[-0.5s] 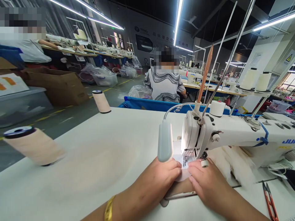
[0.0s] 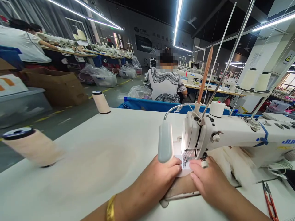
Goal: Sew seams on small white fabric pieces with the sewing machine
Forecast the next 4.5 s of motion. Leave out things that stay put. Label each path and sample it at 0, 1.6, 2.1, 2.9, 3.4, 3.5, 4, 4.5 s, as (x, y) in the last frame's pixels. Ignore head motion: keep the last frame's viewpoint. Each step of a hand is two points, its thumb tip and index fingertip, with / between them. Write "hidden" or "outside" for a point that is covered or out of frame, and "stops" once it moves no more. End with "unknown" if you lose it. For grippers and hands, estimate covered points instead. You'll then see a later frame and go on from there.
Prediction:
small sheer white fabric piece: (185, 171) (185, 179) (186, 181) (185, 180) (184, 177) (185, 175) (184, 173) (167, 183)
left hand: (176, 168)/(180, 177) (176, 177)/(183, 181) (176, 181)/(180, 187) (172, 188)/(178, 194) (170, 181)/(181, 185) (172, 177)/(182, 181) (176, 170)/(181, 162) (166, 160)/(170, 168)
right hand: (194, 172)/(188, 167) (199, 181)/(193, 185) (196, 183)/(188, 186) (192, 187)/(193, 192) (191, 180)/(190, 184) (192, 178)/(190, 181) (193, 174)/(187, 171) (181, 192)/(170, 184)

